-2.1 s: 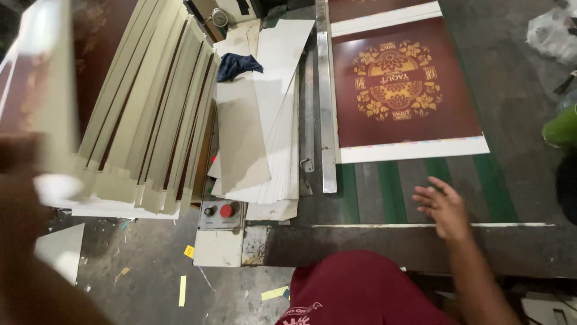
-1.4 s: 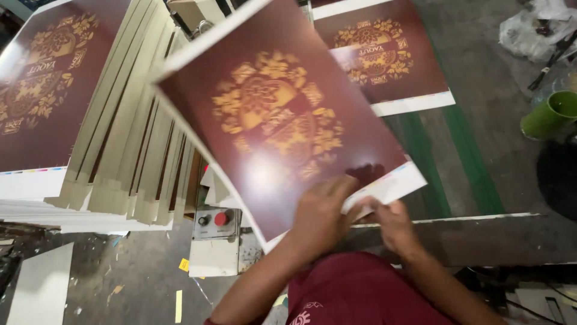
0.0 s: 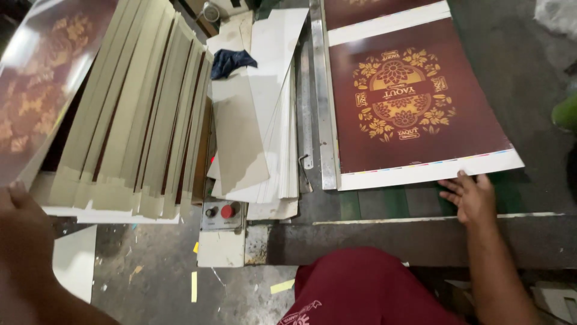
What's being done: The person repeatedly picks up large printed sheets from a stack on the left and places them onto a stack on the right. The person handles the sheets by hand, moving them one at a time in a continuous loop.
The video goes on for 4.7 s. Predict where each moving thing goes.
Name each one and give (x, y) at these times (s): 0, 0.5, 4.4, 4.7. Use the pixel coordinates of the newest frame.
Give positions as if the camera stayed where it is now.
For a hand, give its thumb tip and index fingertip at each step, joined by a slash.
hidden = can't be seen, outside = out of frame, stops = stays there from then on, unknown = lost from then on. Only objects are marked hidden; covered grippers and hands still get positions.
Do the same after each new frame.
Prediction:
maroon and gold printed sheet: (403, 95) (425, 61) hidden hidden
maroon and gold printed sheet: (41, 81) (218, 116) (402, 24) (402, 24)
maroon and gold printed sheet: hidden hidden (419, 119) (432, 125)
left hand: (21, 201)/(22, 212) (257, 172)/(257, 178) unknown
right hand: (460, 174)/(463, 167) (370, 198)/(366, 179) (476, 220)/(478, 211) (493, 227)/(497, 219)

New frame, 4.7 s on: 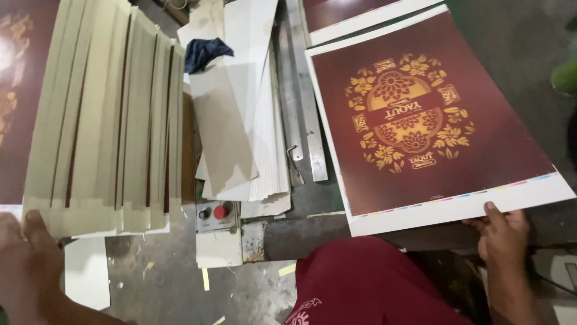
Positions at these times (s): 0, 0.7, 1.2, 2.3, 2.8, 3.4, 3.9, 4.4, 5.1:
maroon and gold printed sheet: (408, 113) (381, 60) outside outside outside outside hidden hidden hidden
maroon and gold printed sheet: (14, 77) (0, 88) (61, 107) (386, 100) (404, 100) (383, 49) outside stops
maroon and gold printed sheet: hidden hidden outside outside outside outside outside (222, 122) (384, 105)
left hand: (28, 218)/outside (7, 213)/outside (156, 157)/(161, 179) (22, 196)/outside unknown
right hand: (485, 202)/(488, 193) (445, 135)/(450, 123) (385, 166)/(382, 153) (460, 183)/(469, 172) (481, 188)/(486, 177) (439, 121)/(438, 115) (342, 185)/(336, 166) (385, 173)/(380, 167) (490, 182)/(492, 176)

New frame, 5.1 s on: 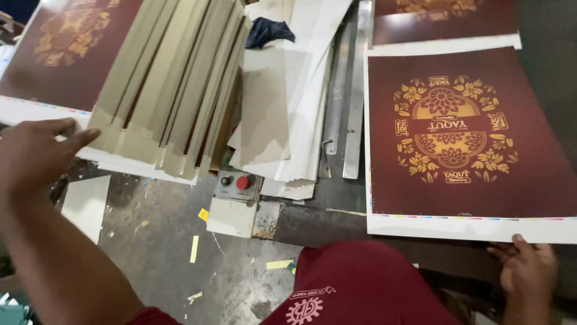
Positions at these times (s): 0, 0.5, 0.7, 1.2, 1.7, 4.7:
maroon and gold printed sheet: (448, 128) (453, 109) (450, 87) (436, 51) (436, 51) hidden
maroon and gold printed sheet: (72, 25) (75, 15) (67, 8) (123, 57) (266, 106) outside
maroon and gold printed sheet: hidden hidden hidden hidden (65, 21) (114, 59)
left hand: (98, 135)/(80, 143) (56, 126)/(50, 139) (53, 123)/(53, 137) (201, 139)/(212, 135) (411, 190)/(397, 191) (208, 217)/(202, 214)
right hand: (516, 236)/(519, 231) (489, 208)/(494, 200) (488, 172)/(491, 165) (439, 185)/(440, 175) (367, 211)/(370, 197) (454, 106)/(464, 100)

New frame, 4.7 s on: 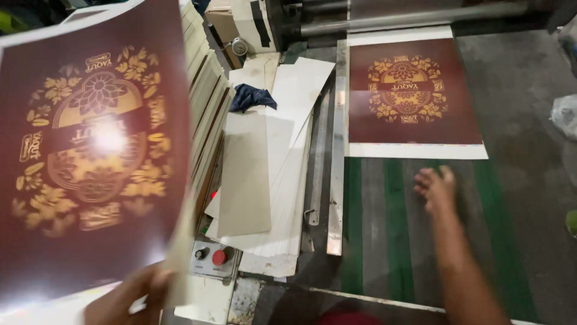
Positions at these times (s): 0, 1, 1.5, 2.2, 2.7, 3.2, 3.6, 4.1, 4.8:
maroon and gold printed sheet: (95, 140) (425, 168) (423, 149) (405, 62) stops
maroon and gold printed sheet: hidden (75, 75) (75, 75) (136, 110) (270, 147) (410, 199) (418, 192) (406, 148) (398, 115)
maroon and gold printed sheet: hidden hidden hidden (6, 123) (6, 123) (6, 123) (6, 123) (39, 92) (337, 219)
left hand: (177, 294)/(171, 289) (82, 212)/(13, 209) (46, 206)/(29, 209) (224, 212)/(227, 211) (340, 255)/(330, 236) (82, 200)/(19, 195) (79, 198)/(41, 191) (54, 182)/(48, 183) (392, 270)/(386, 260)
right hand: (426, 169)/(435, 163) (472, 270)/(476, 264) (463, 229)/(466, 223) (378, 239)/(374, 224) (367, 249)/(361, 244) (468, 300)/(474, 291) (480, 282)/(485, 273) (451, 232)/(451, 226) (353, 279)/(349, 260)

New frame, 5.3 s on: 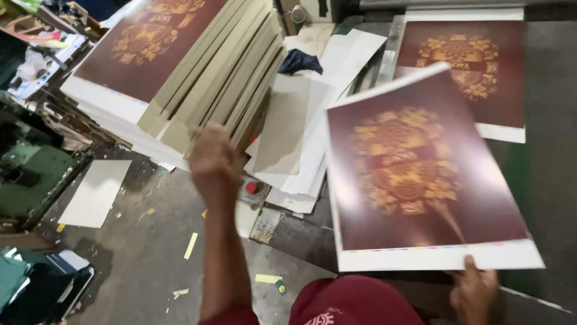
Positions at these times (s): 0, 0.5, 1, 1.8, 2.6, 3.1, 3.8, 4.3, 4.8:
maroon and gold printed sheet: (403, 161) (450, 173) (438, 149) (387, 94) (387, 94) (387, 94) (387, 94) hidden hidden
maroon and gold printed sheet: (153, 27) (153, 27) (153, 27) (140, 19) (320, 108) (452, 171) (453, 134) (412, 92) (412, 92)
maroon and gold printed sheet: hidden hidden hidden (185, 35) (185, 35) (153, 49) (171, 55) (252, 86) (386, 151)
left hand: (228, 144)/(226, 135) (150, 120)/(135, 112) (140, 119)/(135, 120) (132, 80)/(130, 90) (374, 232)/(368, 202) (199, 136)/(153, 110) (199, 143)/(198, 145) (339, 206)/(340, 189) (280, 191)/(279, 194)
right hand: (465, 255)/(467, 250) (517, 291)/(533, 282) (494, 244)/(499, 240) (434, 236)/(439, 224) (418, 224)/(412, 220) (515, 286)/(526, 281) (507, 221)/(509, 217) (396, 221)/(394, 200) (483, 253)/(494, 249)

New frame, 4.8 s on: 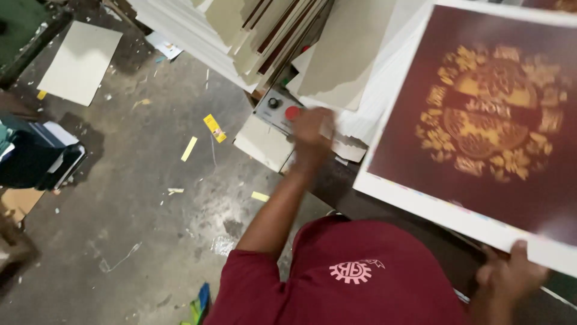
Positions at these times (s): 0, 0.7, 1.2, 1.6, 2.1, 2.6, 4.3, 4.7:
maroon and gold printed sheet: (491, 113) (555, 164) outside outside outside stops
small black control knob: (273, 103) (271, 101) (288, 108) stops
left hand: (335, 124)/(332, 127) (278, 102)/(270, 99) (262, 88)/(252, 85) outside outside outside outside outside
right hand: (517, 244)/(528, 242) (523, 298)/(543, 295) (542, 270)/(553, 265) (548, 244)/(556, 244) (505, 255)/(513, 247) (481, 238)/(483, 227) (553, 213)/(555, 209) (509, 217)/(515, 212)

